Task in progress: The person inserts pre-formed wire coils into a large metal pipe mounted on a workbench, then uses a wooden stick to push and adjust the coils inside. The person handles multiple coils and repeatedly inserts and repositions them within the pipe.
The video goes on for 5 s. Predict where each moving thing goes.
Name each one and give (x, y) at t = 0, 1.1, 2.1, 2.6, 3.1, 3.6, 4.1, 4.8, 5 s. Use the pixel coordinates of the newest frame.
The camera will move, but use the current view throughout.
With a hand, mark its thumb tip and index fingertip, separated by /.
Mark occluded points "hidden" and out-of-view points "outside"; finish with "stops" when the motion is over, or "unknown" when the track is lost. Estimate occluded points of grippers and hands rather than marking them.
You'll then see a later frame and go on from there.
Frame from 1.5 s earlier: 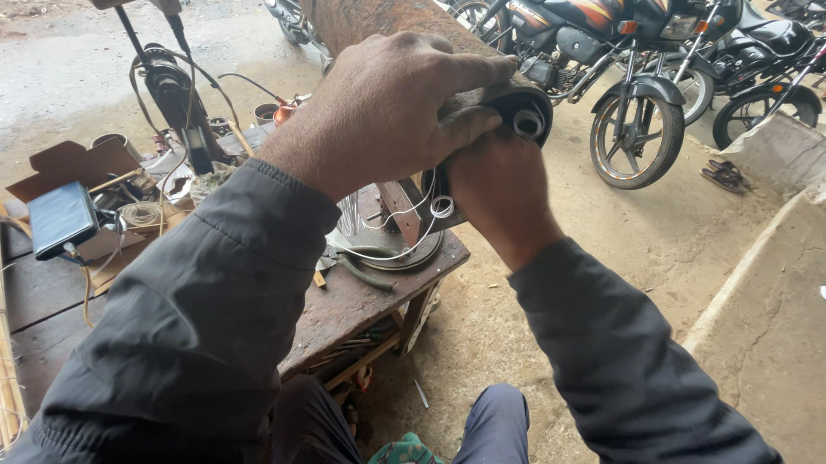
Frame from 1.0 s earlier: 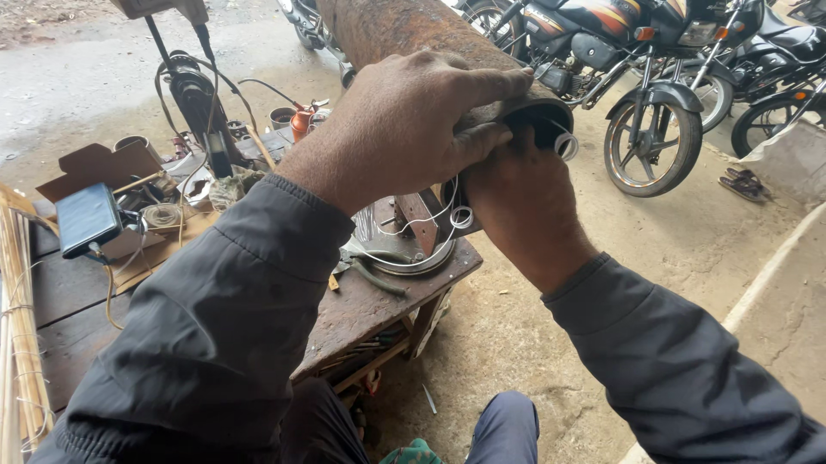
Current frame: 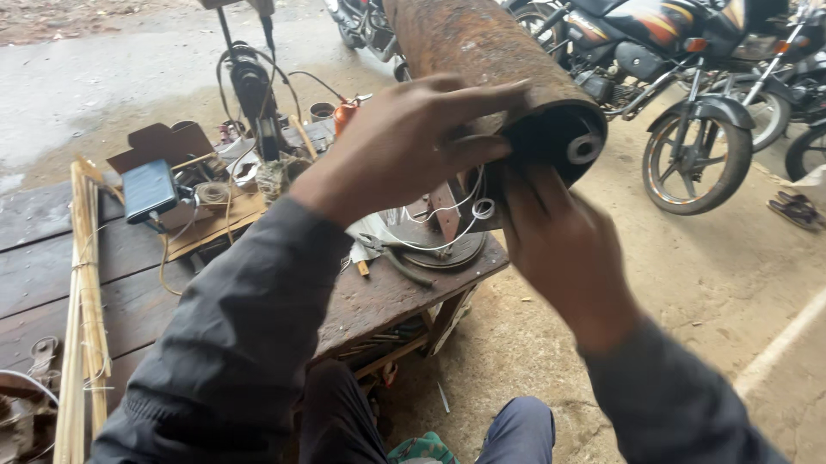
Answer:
large rusty metal pipe: (484, 58) (480, 73) (480, 73) (480, 73) (483, 31) (489, 75) stops
flat wooden stick: hidden (401, 296) (457, 381) (514, 369) (601, 243) (553, 178) (526, 175) hidden hidden
left hand: (484, 147)/(509, 99) (419, 325)/(388, 293) (447, 390)/(449, 367) (480, 352)/(492, 332) (568, 111)/(582, 82) (493, 188)/(477, 135) (484, 197)/(459, 144) (478, 199)/(454, 142) (477, 198)/(452, 140)
right hand: (511, 213)/(517, 190) (484, 368)/(489, 328) (483, 394)/(481, 384) (564, 399)/(553, 386) (634, 274)/(636, 238) (574, 185)/(563, 161) (548, 178)/(536, 160) (502, 158)/(501, 159) (471, 132)/(479, 132)

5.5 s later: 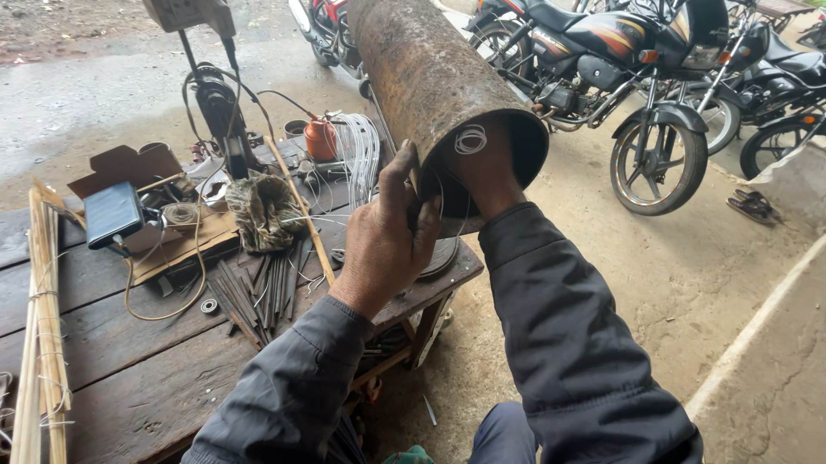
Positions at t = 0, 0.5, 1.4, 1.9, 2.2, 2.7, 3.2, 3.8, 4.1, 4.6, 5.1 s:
white wire coil: (359, 152) (359, 152) (359, 152) (359, 152) (359, 152) (388, 202) (371, 224) (421, 347) (396, 347) (500, 355) (605, 383)
left hand: (430, 203)/(403, 147) (425, 204)/(400, 147) (415, 213)/(395, 156) (269, 165)/(268, 162) (306, 188)/(285, 161) (371, 177)/(351, 118) (317, 166)/(298, 119) (299, 358)/(311, 318) (285, 351)/(306, 300) (422, 355)/(426, 275) (513, 362)/(515, 348)
right hand: (432, 125)/(440, 124) (472, 191)/(470, 184) (468, 211)/(462, 179) (531, 179)/(534, 176) (575, 155)/(577, 149) (420, 247)/(434, 221) (436, 246)/(428, 242) (532, 313)/(515, 286) (526, 380)/(584, 308) (589, 337)/(577, 327) (678, 319)/(660, 296)

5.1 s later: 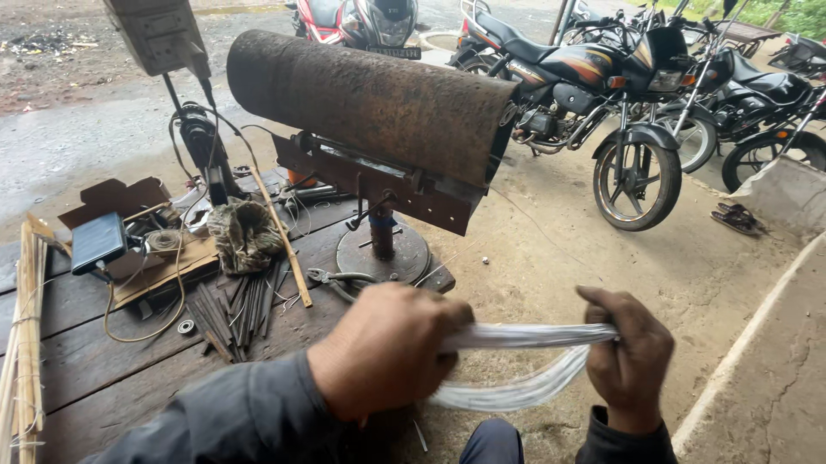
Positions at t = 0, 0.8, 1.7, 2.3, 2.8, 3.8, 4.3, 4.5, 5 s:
white wire coil: (516, 361) (493, 363) (429, 366) (425, 384) (393, 375) (357, 273) (328, 234) (331, 242) (310, 246)
left hand: (441, 349)/(448, 339) (456, 385)/(462, 356) (430, 446)/(436, 429) outside/(446, 454) outside/(462, 447) (380, 252)/(400, 209) (359, 221)/(391, 190) (348, 224)/(382, 185) (317, 208)/(354, 179)
right hand: (603, 307)/(585, 287) (507, 128)/(507, 111) (467, 227)/(468, 209) (430, 179)/(445, 173) (421, 158)/(427, 163) (534, 253)/(528, 220) (443, 255)/(451, 231) (412, 275)/(408, 254) (428, 230)/(443, 210)

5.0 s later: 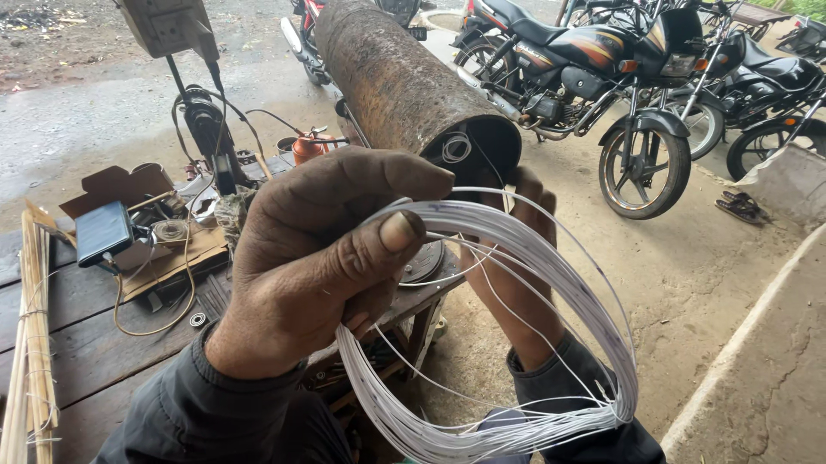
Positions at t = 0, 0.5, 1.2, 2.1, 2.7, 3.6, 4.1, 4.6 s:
white wire coil: (488, 329) (476, 334) (458, 324) (469, 332) (487, 387) (479, 379) (504, 356) (518, 336)
left hand: (388, 226)/(424, 190) (377, 221)/(414, 190) (396, 233)/(427, 205) (383, 250)/(404, 201) (491, 355)/(515, 324) (451, 379)/(458, 390) (486, 311)/(482, 348) (493, 383)/(529, 298)
right hand: (465, 231)/(483, 211) (441, 240)/(438, 220) (438, 246)/(440, 240) (579, 400)/(564, 338) (515, 357)/(518, 319) (526, 391)/(522, 348) (542, 324)/(541, 290) (600, 291)/(606, 261)

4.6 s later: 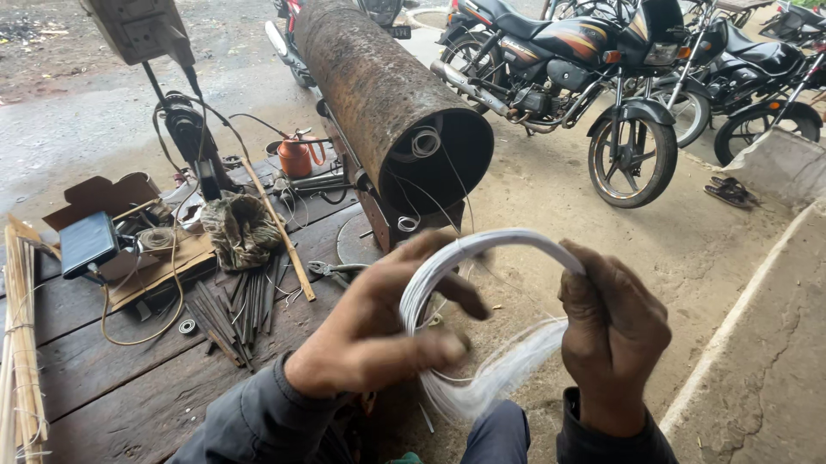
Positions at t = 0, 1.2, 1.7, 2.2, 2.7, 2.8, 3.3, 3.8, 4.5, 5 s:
white wire coil: (488, 316) (470, 344) (449, 347) (432, 316) (425, 330) (424, 328) (428, 337) (406, 324) (404, 340) (424, 335)
left hand: (453, 357)/(493, 276) (465, 415)/(497, 209) (411, 360)/(412, 207) (411, 334)/(360, 190) (432, 354)/(363, 195) (436, 355)/(360, 194) (471, 364)/(484, 268) (375, 322)/(387, 250) (387, 332)/(410, 265) (392, 310)/(408, 250)
right hand: (571, 270)/(576, 241) (633, 350)/(597, 323) (563, 347)/(543, 311) (492, 421)/(562, 337) (450, 445)/(541, 332) (443, 451)/(539, 333) (486, 389)/(522, 326) (478, 426)/(501, 326) (431, 129)/(493, 51) (433, 124)/(499, 55)

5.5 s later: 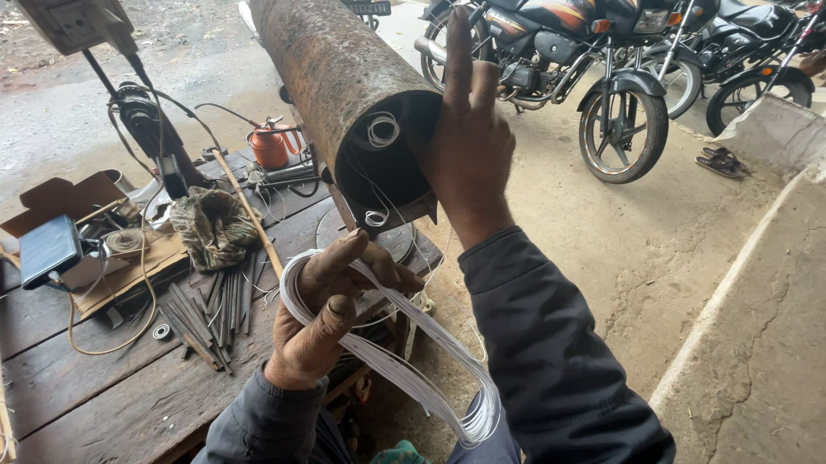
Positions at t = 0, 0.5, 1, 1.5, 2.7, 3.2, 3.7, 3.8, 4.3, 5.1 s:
white wire coil: (391, 345) (373, 361) (353, 344) (337, 335) (387, 250) (411, 189) (471, 91) (458, 123) (436, 297) (416, 308)
left hand: (341, 308)/(361, 237) (258, 303)/(289, 232) (202, 286)/(254, 144) (184, 259)/(262, 108) (315, 149)/(371, 21) (361, 36)/outside outside (461, 55)/outside (408, 213)/(463, 149) (354, 173)/(418, 181)
right hand: (395, 111)/(470, 19) (437, 149)/(455, 108) (372, 247)/(380, 174) (354, 273)/(356, 255) (530, 381)/(507, 323) (542, 318)/(473, 311) (464, 349)/(463, 305) (422, 387)/(433, 346) (541, 283)/(587, 265) (444, 305)/(446, 296)

